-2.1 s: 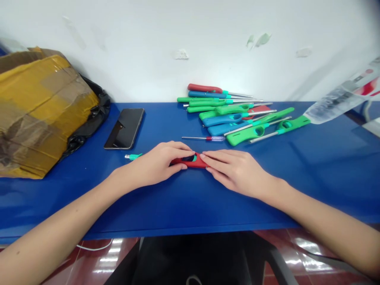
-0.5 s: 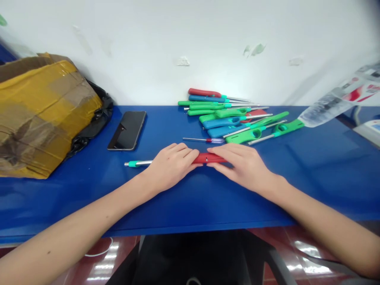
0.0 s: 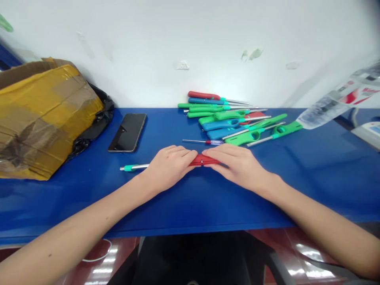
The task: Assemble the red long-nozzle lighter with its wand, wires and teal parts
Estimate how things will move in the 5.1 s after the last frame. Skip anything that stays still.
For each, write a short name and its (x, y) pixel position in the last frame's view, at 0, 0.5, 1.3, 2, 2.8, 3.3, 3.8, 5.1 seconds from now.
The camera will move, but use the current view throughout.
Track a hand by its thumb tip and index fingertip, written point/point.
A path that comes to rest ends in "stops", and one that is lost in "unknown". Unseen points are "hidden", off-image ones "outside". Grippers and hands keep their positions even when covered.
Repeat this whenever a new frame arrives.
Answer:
red long-nozzle lighter body with wand: (201, 160) (198, 157) (198, 149) (195, 151) (195, 152) (194, 153) (194, 157) (196, 161)
left hand: (200, 163)/(196, 157) (196, 159)/(192, 153) (189, 151)/(189, 143) (195, 157)/(196, 146) (195, 160)/(199, 148) (196, 161)/(200, 151) (192, 151)/(193, 161) (194, 161)/(198, 162)
right hand: (210, 164)/(202, 157) (207, 158)/(200, 154) (200, 153)/(197, 147) (202, 154)/(198, 147) (203, 157)/(198, 147) (203, 158)/(205, 154) (204, 162)/(206, 157) (207, 164)/(210, 165)

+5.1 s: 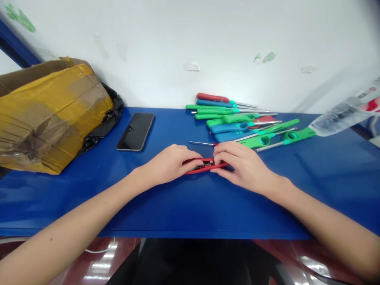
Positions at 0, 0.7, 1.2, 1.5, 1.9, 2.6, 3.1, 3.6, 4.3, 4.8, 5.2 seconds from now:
red lighter casing half: (202, 169) (201, 174) (211, 175) (217, 173) (216, 179) stops
small teal trigger piece: hidden (193, 166) (191, 162) (191, 160) (189, 159) (190, 160) (190, 158) (190, 158) (191, 161) (195, 161) (198, 162)
left hand: (202, 164)/(205, 164) (199, 157)/(199, 163) (194, 153)/(194, 159) (193, 153)/(194, 157) (195, 169)/(196, 153) (193, 168)/(198, 152) (189, 167)/(196, 153) (188, 168)/(196, 155) (186, 169)/(191, 159) (193, 170)/(194, 159) (192, 164)/(190, 167)
right hand: (215, 167)/(217, 168) (217, 169)/(220, 170) (225, 173)/(229, 172) (231, 173)/(234, 175) (231, 184)/(231, 181) (212, 163)/(209, 161) (214, 158)/(212, 159) (214, 160)/(211, 159) (217, 163)/(213, 165) (208, 160)/(203, 160) (208, 161)/(206, 163)

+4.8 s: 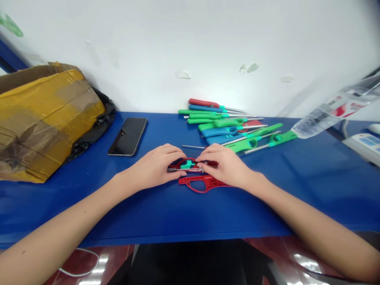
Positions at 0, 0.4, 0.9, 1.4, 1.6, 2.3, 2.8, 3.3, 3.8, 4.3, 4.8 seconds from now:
small teal trigger piece: (186, 165) (190, 165) (186, 157) (179, 152) stops
left hand: (186, 173)/(187, 162) (184, 168)/(183, 171) (181, 159)/(179, 161) (183, 164)/(184, 159) (187, 172)/(189, 170) (171, 176)/(177, 165) (169, 170)/(177, 170) (180, 171)/(185, 172) (180, 171)/(184, 174) (180, 173)/(188, 173) (180, 174)/(192, 173)
right hand: (200, 163)/(195, 164) (200, 164)/(198, 166) (205, 158)/(198, 158) (207, 164)/(203, 164) (206, 163)/(203, 163) (206, 161)/(199, 160) (206, 162)/(199, 161) (206, 165)/(201, 166) (206, 165)/(201, 166) (205, 165)/(201, 166) (206, 163)/(200, 163)

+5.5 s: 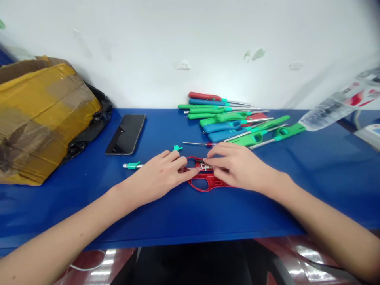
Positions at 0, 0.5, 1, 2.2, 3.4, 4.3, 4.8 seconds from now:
right hand: (213, 166)/(205, 166) (211, 163)/(204, 163) (217, 162)/(205, 163) (215, 160)/(203, 162) (208, 167)/(203, 165) (208, 158)/(205, 158) (211, 161)/(204, 163)

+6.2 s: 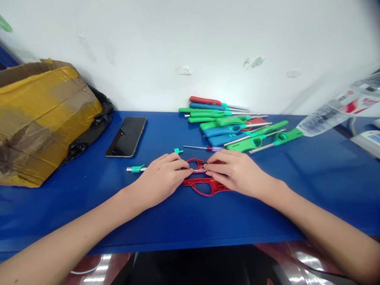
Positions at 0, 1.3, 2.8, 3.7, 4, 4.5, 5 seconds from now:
small teal trigger piece: (178, 151) (178, 151) (198, 167) stops
left hand: (188, 174)/(193, 173) (185, 174)/(202, 170) (195, 169)/(199, 166) (196, 168)/(198, 166) (197, 168)/(199, 165) (198, 169)/(200, 163) (194, 170)/(198, 163)
right hand: (209, 172)/(204, 171) (222, 168)/(202, 153) (215, 176)/(204, 174) stops

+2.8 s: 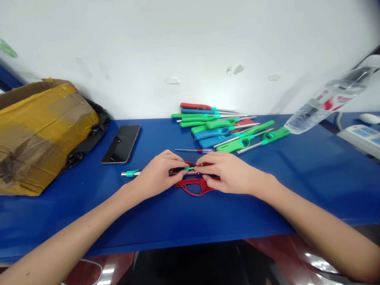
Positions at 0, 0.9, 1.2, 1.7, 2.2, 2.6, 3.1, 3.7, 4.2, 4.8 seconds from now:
left hand: (186, 171)/(190, 168) (187, 170)/(190, 168) (188, 170)/(191, 167) (189, 170)/(191, 165) (186, 172)/(189, 165) (182, 173)/(185, 175) stops

